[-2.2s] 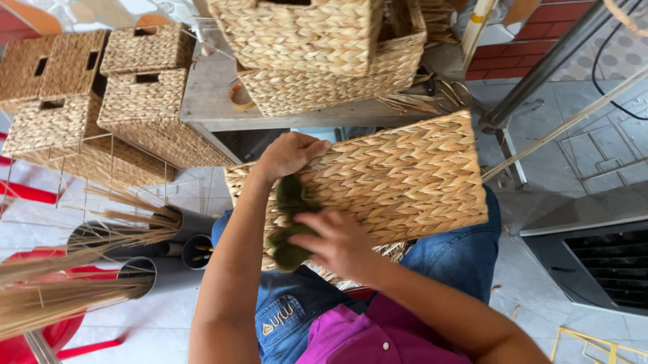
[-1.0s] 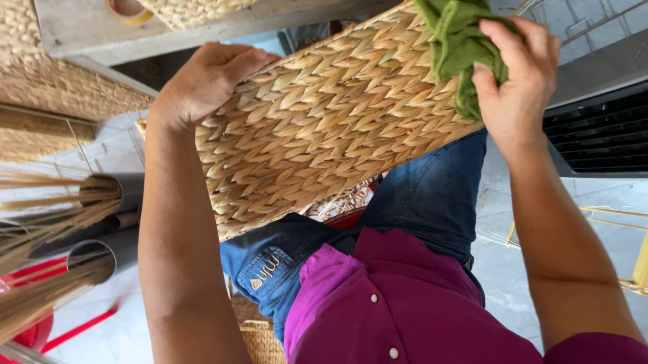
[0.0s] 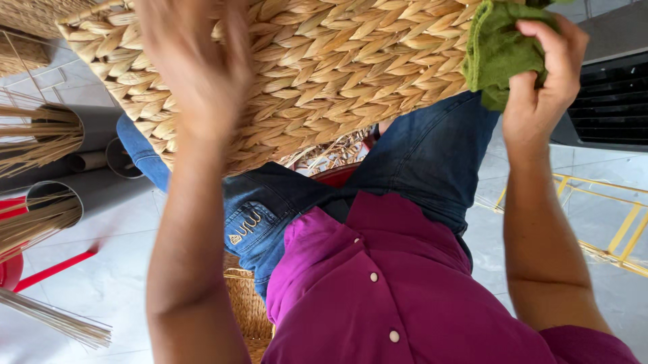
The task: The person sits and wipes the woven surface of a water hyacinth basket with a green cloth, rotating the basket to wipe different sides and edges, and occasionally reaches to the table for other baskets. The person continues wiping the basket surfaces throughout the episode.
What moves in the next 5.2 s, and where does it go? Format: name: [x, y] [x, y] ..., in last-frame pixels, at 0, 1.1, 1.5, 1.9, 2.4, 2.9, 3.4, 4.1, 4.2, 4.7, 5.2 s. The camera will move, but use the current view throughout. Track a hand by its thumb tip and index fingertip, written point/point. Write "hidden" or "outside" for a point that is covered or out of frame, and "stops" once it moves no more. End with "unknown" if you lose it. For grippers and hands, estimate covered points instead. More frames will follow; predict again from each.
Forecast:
woven water hyacinth basket: [299, 66] [291, 66] [290, 65] [292, 66] [292, 66] [296, 64] [296, 64] [301, 56] [302, 54] [306, 46] [308, 46]
green cloth: [503, 53] [496, 54] [498, 55] [497, 56] [498, 56] [497, 54] [496, 56] [496, 52] [497, 50] [426, 51] [342, 82]
left hand: [231, 21]/[221, 14] [348, 131]/[353, 92] [357, 123]/[346, 72] [364, 119]/[347, 66] [365, 111]/[345, 47] [374, 93]/[342, 27] [372, 88]/[345, 29] [373, 46]/outside [373, 52]/outside [321, 126]/[310, 90] [154, 102]/[103, 79]
right hand: [526, 67]/[522, 29] [514, 66]/[516, 35] [513, 69]/[518, 37] [511, 70]/[518, 36] [513, 72]/[518, 36] [510, 72]/[517, 35] [508, 75]/[517, 37] [510, 70]/[518, 34] [511, 71]/[519, 33] [407, 88]/[402, 73] [374, 109]/[354, 92]

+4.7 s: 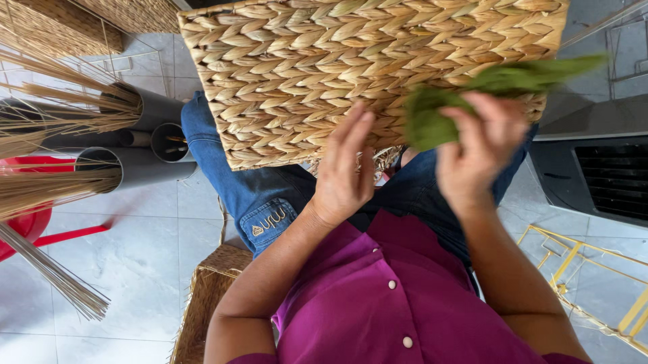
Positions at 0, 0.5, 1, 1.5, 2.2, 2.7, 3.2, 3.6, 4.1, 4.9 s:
woven water hyacinth basket: [370, 76] [366, 77] [370, 78] [374, 76] [391, 98] [433, 108] [428, 156] [421, 130] [436, 151] [421, 146]
green cloth: [471, 99] [390, 112] [325, 113] [544, 52] [556, 140] [521, 192] [589, 187] [292, 207] [538, 156] [569, 121]
left hand: [365, 146]/[366, 113] [227, 99]/[190, 72] [218, 107]/[191, 79] [235, 88]/[197, 48] outside outside [255, 105]/[270, 112] [240, 85]/[258, 109] [264, 90]/[255, 121] [263, 85]/[257, 114]
right hand: [448, 128]/[446, 114] [414, 141]/[401, 122] [297, 174]/[288, 154] [559, 89]/[570, 52] [583, 142]/[575, 119] [558, 172]/[583, 131] [589, 190]/[618, 163] [296, 250]/[279, 243] [557, 172]/[564, 169] [573, 140]/[582, 128]

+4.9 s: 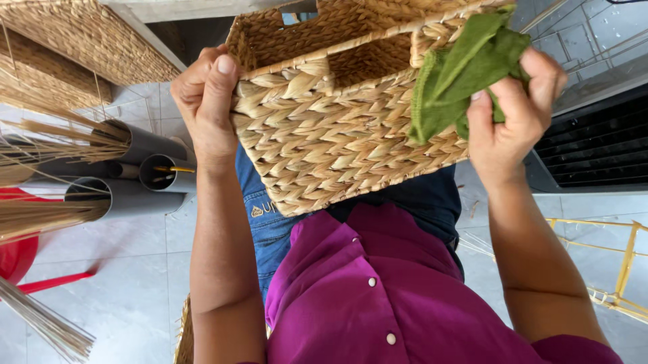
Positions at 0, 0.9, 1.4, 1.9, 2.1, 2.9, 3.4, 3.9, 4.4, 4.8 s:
woven water hyacinth basket: [359, 106] [365, 106] [354, 93] [361, 99] [363, 96] [351, 102] [356, 103] [355, 100] stops
green cloth: [466, 76] [446, 131] [276, 177] [432, 105] [307, 137] [388, 94] [351, 157] [332, 159] [407, 136] [331, 158]
left hand: [227, 61]/[226, 95] [228, 62]/[230, 97] [210, 57]/[222, 92] [226, 60]/[235, 92] [210, 56]/[231, 87] [196, 59]/[229, 82] [199, 59]/[228, 85] [192, 57]/[224, 85] [205, 61]/[230, 89] [204, 51]/[232, 79]
right hand: [474, 90]/[475, 78] [457, 141]/[462, 132] [286, 227]/[265, 212] [436, 124]/[448, 121] [313, 155]/[313, 147] [397, 114]/[398, 109] [379, 172]/[380, 165] [327, 185]/[328, 179] [430, 153]/[435, 144] [331, 183]/[328, 175]

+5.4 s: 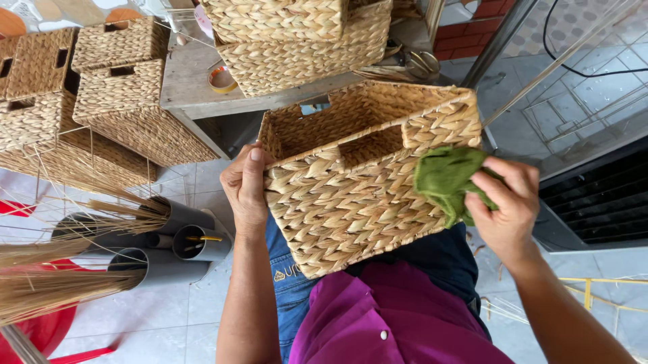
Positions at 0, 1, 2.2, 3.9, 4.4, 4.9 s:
woven water hyacinth basket: [370, 180] [367, 179] [364, 167] [313, 195] [343, 167] [364, 169]
green cloth: [451, 180] [410, 193] [293, 238] hidden hidden [286, 182]
left hand: [256, 152]/[271, 167] [249, 151]/[267, 163] [228, 153]/[252, 168] [215, 119]/[236, 117] [240, 135]/[256, 138] [225, 151]/[244, 155]
right hand: [465, 188]/[466, 175] [421, 211]/[420, 197] [299, 268]/[287, 261] [461, 159]/[458, 153] [445, 151]/[445, 147] [297, 213]/[284, 193]

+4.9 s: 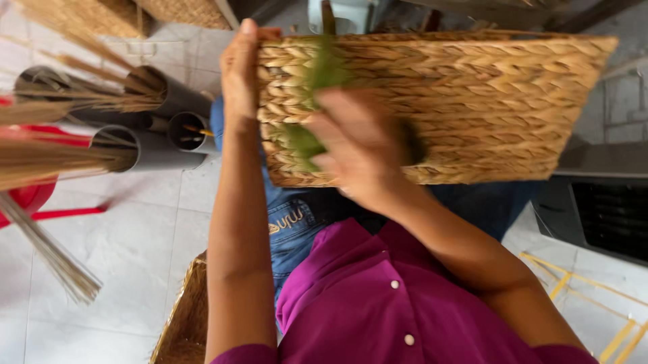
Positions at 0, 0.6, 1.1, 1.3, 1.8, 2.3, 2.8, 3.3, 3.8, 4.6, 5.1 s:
woven water hyacinth basket: [425, 111] [401, 119] [399, 114] [392, 118] [392, 117] [393, 117] [404, 114] [401, 113] [397, 113] [370, 119] [368, 118]
green cloth: [329, 106] [579, 93] [308, 98] [373, 96] [446, 118] [376, 142] [459, 122] [346, 114] [483, 90] [536, 122] [296, 144]
left hand: [246, 25]/[271, 39] [240, 32]/[267, 47] [227, 27]/[247, 50] [229, 33]/[256, 48] [232, 31]/[259, 44] [229, 32]/[256, 45] [234, 32]/[262, 41] [229, 29]/[260, 40] [231, 28]/[262, 41] [214, 31]/[247, 40] [200, 30]/[234, 38]
right hand: [330, 151]/[324, 124] [567, 113]/[581, 83] [289, 134]/[269, 115] [388, 126]/[372, 102] [417, 163]/[410, 145] [398, 183]/[383, 166] [417, 159]/[409, 138] [358, 150]/[347, 130] [429, 124]/[430, 101] [538, 133]/[547, 106] [304, 191]/[291, 174]

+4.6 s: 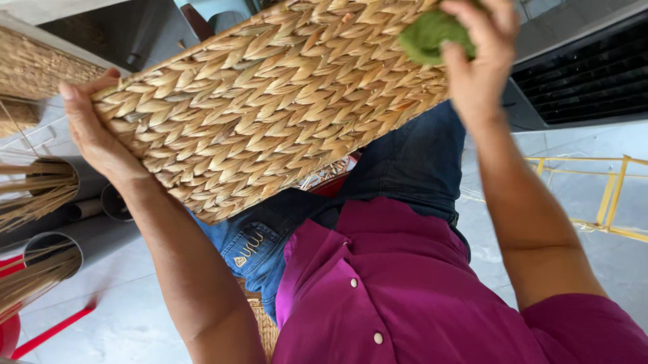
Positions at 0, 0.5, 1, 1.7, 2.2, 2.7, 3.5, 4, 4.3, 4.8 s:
woven water hyacinth basket: [283, 106] [283, 104] [274, 112] [295, 104] [312, 77] [312, 83] [298, 82] [284, 102] [284, 94] [277, 108]
green cloth: [435, 38] [214, 169] [438, 66] [377, 91] [263, 118] [360, 36] [199, 115] [389, 42] [212, 169] [452, 50]
left hand: [59, 95]/[109, 85] [44, 101]/[95, 89] [46, 102]/[94, 90] [58, 99]/[108, 87] [76, 85]/[128, 76] [82, 83]/[133, 76] [63, 93]/[113, 75] [57, 99]/[106, 84] [48, 105]/[97, 90] [47, 105]/[96, 91]
right hand: [444, 47]/[437, 18] [249, 209]/[223, 202] [424, 102]/[419, 83] [393, 109]/[387, 94] [260, 177]/[227, 150] [383, 63]/[368, 45] [239, 149]/[208, 134] [373, 75]/[368, 46] [233, 212]/[201, 204] [459, 74]/[454, 42]

